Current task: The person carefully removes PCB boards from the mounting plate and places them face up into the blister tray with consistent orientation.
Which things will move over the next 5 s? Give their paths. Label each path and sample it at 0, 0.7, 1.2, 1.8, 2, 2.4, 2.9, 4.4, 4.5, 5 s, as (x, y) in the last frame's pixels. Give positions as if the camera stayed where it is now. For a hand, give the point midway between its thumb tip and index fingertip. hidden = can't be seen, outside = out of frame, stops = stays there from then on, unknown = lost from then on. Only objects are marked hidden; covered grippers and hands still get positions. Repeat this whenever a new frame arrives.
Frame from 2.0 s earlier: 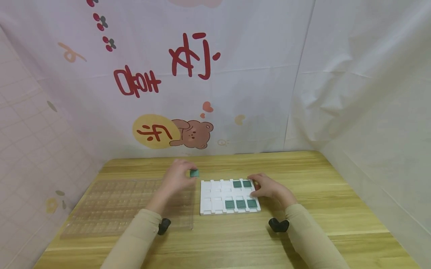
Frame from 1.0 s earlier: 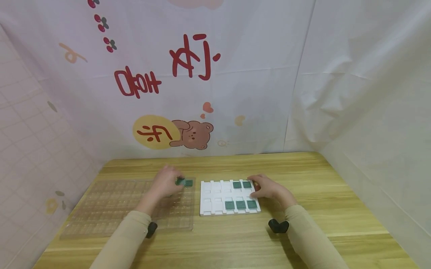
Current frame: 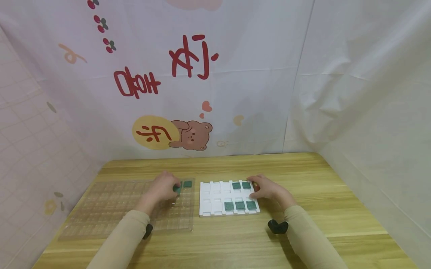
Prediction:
left hand: (176, 193) (176, 194) (176, 194) (179, 189) (181, 187) (186, 185) (197, 187) (233, 202) (233, 203) (233, 208)

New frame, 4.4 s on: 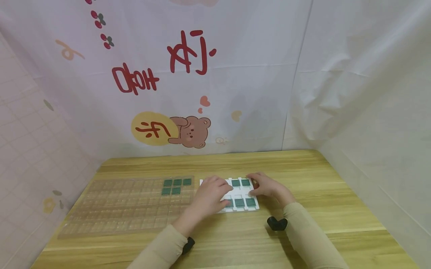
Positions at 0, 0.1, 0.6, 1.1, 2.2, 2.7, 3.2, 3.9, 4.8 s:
small green square PCB: (229, 203) (229, 203) (229, 203) (229, 203) (229, 204) (229, 204) (229, 202) (230, 197) (224, 189)
left hand: (232, 197) (232, 198) (232, 203) (230, 207) (227, 207) (227, 207) (229, 205) (232, 200) (225, 192)

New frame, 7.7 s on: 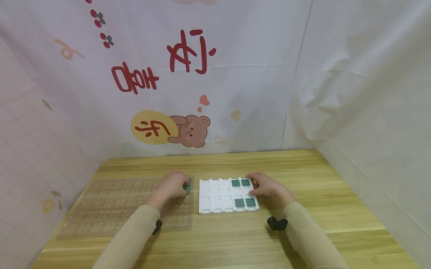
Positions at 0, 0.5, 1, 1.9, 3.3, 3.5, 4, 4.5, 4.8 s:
left hand: (186, 191) (185, 192) (186, 192) (189, 188) (212, 183) (217, 185) (229, 185) (239, 183) (239, 179)

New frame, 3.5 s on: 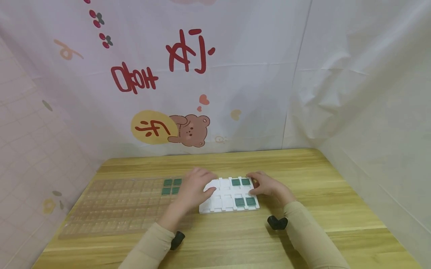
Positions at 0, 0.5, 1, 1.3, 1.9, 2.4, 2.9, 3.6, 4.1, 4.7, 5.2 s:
left hand: (216, 184) (229, 185) (239, 182) (239, 178) (240, 178) (239, 179) stops

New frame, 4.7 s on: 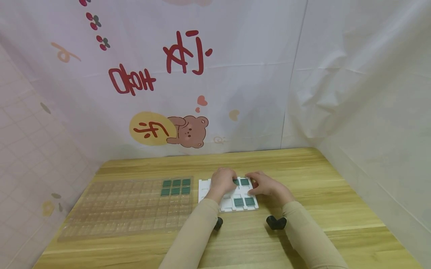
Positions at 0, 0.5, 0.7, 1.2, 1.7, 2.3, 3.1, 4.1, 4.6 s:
small green square PCB: (236, 182) (236, 181) (237, 178) (239, 175) (240, 174) (239, 176) (223, 178) (190, 185) (180, 185)
left hand: (236, 184) (238, 182) (239, 180) (241, 176) (243, 175) (241, 177) (226, 179) (193, 186) (182, 186)

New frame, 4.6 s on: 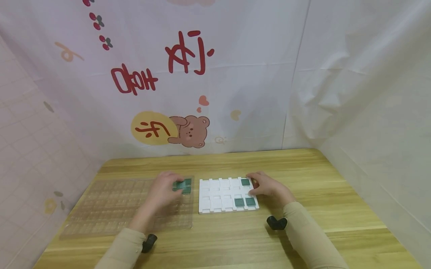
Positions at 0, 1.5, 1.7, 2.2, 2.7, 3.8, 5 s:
small green square PCB: (181, 185) (164, 196) (164, 197) (164, 198) (164, 199) hidden (164, 201)
left hand: (183, 186) (165, 198) (164, 199) (164, 201) (164, 201) (176, 189) (219, 192)

